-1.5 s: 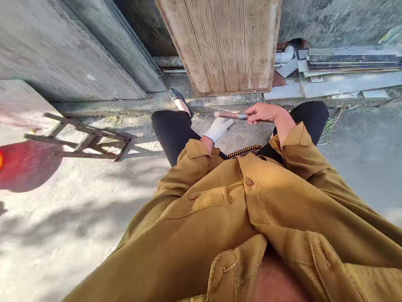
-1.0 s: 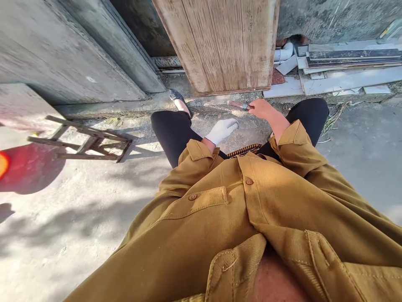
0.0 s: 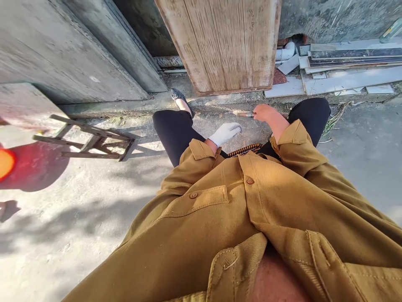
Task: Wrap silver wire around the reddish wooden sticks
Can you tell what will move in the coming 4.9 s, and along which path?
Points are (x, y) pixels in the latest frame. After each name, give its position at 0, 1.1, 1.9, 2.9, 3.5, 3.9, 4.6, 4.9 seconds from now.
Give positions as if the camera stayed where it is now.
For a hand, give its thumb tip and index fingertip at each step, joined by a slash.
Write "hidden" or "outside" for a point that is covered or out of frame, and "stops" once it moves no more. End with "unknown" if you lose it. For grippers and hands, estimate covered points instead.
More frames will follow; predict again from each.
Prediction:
reddish stick bundle wrapped with silver wire: (249, 115) (251, 115) (243, 93) (240, 103) (250, 119) (238, 111) (246, 139) (243, 93)
left hand: (239, 130)/(240, 133) (235, 124)/(238, 127) (237, 127)/(240, 131) (234, 122)/(237, 125) (235, 126)/(239, 128) (232, 121)/(235, 123) (237, 127)/(240, 130) (236, 125)/(238, 127)
right hand: (255, 119)/(255, 119) (257, 119)/(257, 120) (242, 104)/(245, 105) (240, 117)/(246, 115) (255, 123)/(255, 123) (242, 122)/(247, 120) (253, 141)/(256, 138) (241, 107)/(247, 107)

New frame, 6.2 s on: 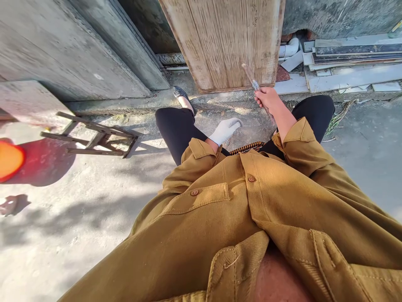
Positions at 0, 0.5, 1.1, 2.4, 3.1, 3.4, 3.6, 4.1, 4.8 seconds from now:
reddish stick bundle wrapped with silver wire: (254, 84) (251, 100) (248, 116) (246, 136) (249, 114) (245, 119) (242, 123) (254, 103) (242, 104)
left hand: (237, 124)/(241, 127) (230, 117)/(234, 120) (238, 128)/(240, 132) (233, 118)/(233, 123) unknown

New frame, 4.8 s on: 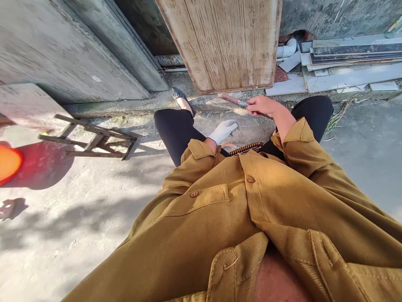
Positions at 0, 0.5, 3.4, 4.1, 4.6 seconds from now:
reddish stick bundle wrapped with silver wire: (241, 104) (250, 127) (250, 128) (244, 92) (250, 131)
right hand: (240, 113)/(248, 112) (254, 129)/(256, 130) (255, 131)/(257, 131) (242, 101)/(248, 103) (254, 134)/(257, 132)

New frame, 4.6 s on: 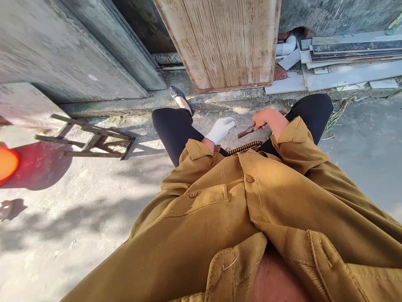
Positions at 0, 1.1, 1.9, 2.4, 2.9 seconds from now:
reddish stick bundle wrapped with silver wire: (249, 130) (244, 132) (244, 135) (251, 91) (246, 137)
right hand: (254, 133)/(256, 131) (252, 133)/(254, 133) (252, 133)/(251, 129) (251, 99)/(252, 101) (253, 139)/(257, 135)

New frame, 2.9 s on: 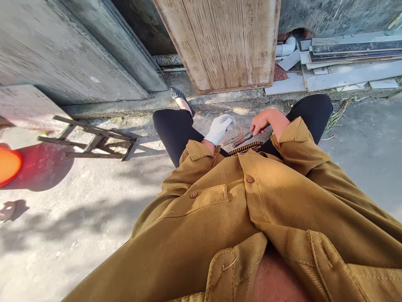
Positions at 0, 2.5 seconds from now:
reddish stick bundle wrapped with silver wire: (246, 138) (238, 102)
right hand: (252, 140)/(257, 135) (239, 110)/(245, 111)

